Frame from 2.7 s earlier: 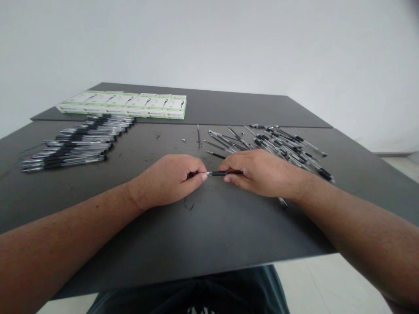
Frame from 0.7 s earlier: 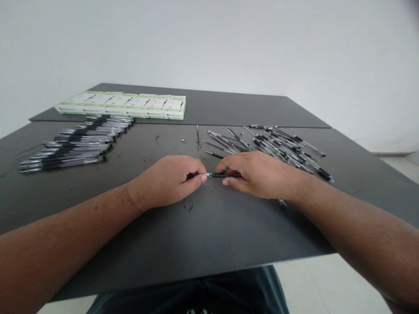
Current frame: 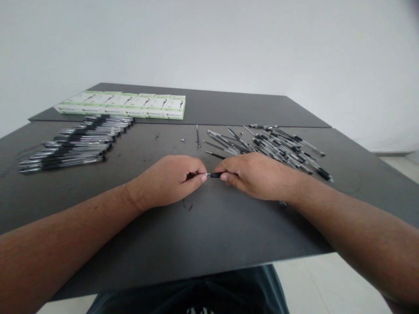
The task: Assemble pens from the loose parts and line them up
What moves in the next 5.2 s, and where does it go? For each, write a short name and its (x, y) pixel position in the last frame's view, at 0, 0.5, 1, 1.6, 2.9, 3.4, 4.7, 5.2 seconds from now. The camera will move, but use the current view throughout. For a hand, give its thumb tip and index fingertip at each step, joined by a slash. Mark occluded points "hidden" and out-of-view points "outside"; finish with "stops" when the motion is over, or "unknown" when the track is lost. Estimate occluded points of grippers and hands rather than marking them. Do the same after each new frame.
clear pen with black grip: (219, 175) (220, 175) (236, 145) (253, 141) (247, 147) (235, 166) (238, 170) (241, 170)
clear pen cap with black clip: hidden hidden hidden hidden (234, 155) (216, 174) (211, 174) (215, 175)
left hand: (204, 177)/(201, 182) (204, 177)/(201, 182) (200, 174)/(202, 170) (200, 175)/(201, 173) (202, 175)/(204, 172) (208, 182)/(207, 181) (205, 176)/(208, 174) (205, 179)/(209, 175)
right hand: (222, 179)/(215, 177) (222, 179)/(213, 176) (241, 150)/(233, 148) (250, 151)/(250, 147) (238, 157)/(233, 154) (221, 178)/(218, 172) (220, 178)/(226, 180) (225, 177)/(234, 182)

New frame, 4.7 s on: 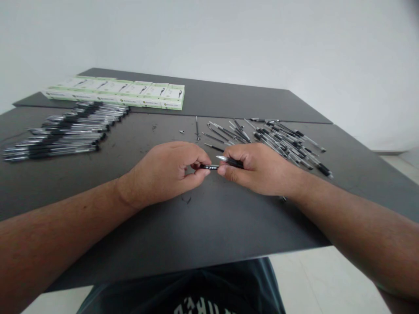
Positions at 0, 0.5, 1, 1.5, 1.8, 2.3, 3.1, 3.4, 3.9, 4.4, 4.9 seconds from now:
clear pen with black grip: (238, 163) (241, 163) (240, 154) (238, 154) (238, 156) (234, 159) (232, 162) (232, 162) (231, 163) (229, 164) (223, 151)
clear pen cap with black clip: (210, 167) (214, 169) (209, 157) (203, 150) (208, 156) (210, 159) (210, 160) (210, 162) (209, 162) (206, 163) (197, 150)
left hand: (203, 169)/(206, 167) (203, 172)/(207, 168) (201, 161)/(202, 160) (196, 152)/(195, 156) (200, 159)/(198, 160) (203, 162)/(201, 161) (202, 165)/(199, 166) (202, 166)/(199, 167) (201, 167)/(198, 168) (204, 169)/(208, 161) (197, 152)/(196, 154)
right hand: (219, 171)/(225, 173) (224, 171)/(234, 175) (229, 159)/(224, 163) (233, 155)/(223, 157) (232, 157)/(223, 158) (227, 161)/(220, 161) (230, 163)/(225, 164) (229, 164)/(224, 165) (228, 164)/(224, 166) (227, 166)/(221, 167) (233, 156)/(228, 152)

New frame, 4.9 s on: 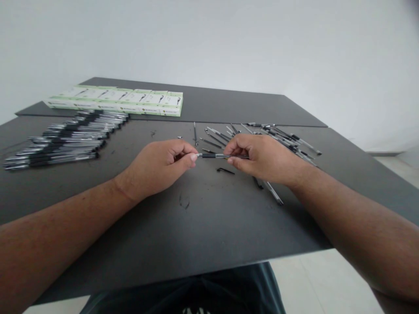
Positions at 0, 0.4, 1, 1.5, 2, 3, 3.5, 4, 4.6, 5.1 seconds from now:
clear pen with black grip: (221, 155) (220, 156) (219, 157) (219, 156) (219, 157) (217, 158) (216, 159) (216, 167) (108, 186) (34, 172)
clear pen cap with black clip: (196, 155) (193, 156) (192, 156) (191, 155) (192, 157) (190, 158) (189, 158) (189, 166) hidden hidden
left hand: (195, 157)/(194, 159) (196, 160)/(198, 156) (197, 160)/(197, 155) (196, 160)/(198, 154) (197, 161)/(197, 158) (197, 163)/(198, 158) (198, 163)/(198, 160) (200, 170)/(199, 166) (102, 187)/(101, 184) (46, 171)/(31, 177)
right hand: (231, 160)/(226, 156) (229, 160)/(224, 156) (228, 163)/(224, 159) (227, 161)/(226, 161) (227, 161)/(224, 158) (227, 161)/(223, 159) (225, 164)/(221, 161) (219, 166)/(216, 165) (227, 156)/(224, 152) (229, 156)/(225, 152)

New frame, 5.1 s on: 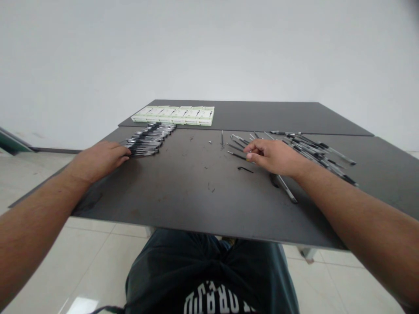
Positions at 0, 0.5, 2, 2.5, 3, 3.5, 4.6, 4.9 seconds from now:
clear pen with black grip: (136, 155) (141, 154) (147, 151) stops
clear pen barrel with black end: (285, 188) (285, 188) (287, 179) (268, 158) (258, 138) (253, 140) hidden hidden
left hand: (137, 156)/(128, 160) (139, 158)/(132, 159) (222, 167)/(223, 167) (222, 167)/(222, 167) (222, 168)/(222, 168) (222, 169)/(222, 170) (222, 169)/(222, 169) (221, 162)/(221, 162)
right hand: (248, 156)/(245, 154) (250, 154)/(247, 151) (276, 168)/(271, 164) (275, 145)/(265, 140) (261, 142)/(258, 134) (259, 143)/(257, 141) (253, 151)/(256, 153) (257, 147)/(259, 151)

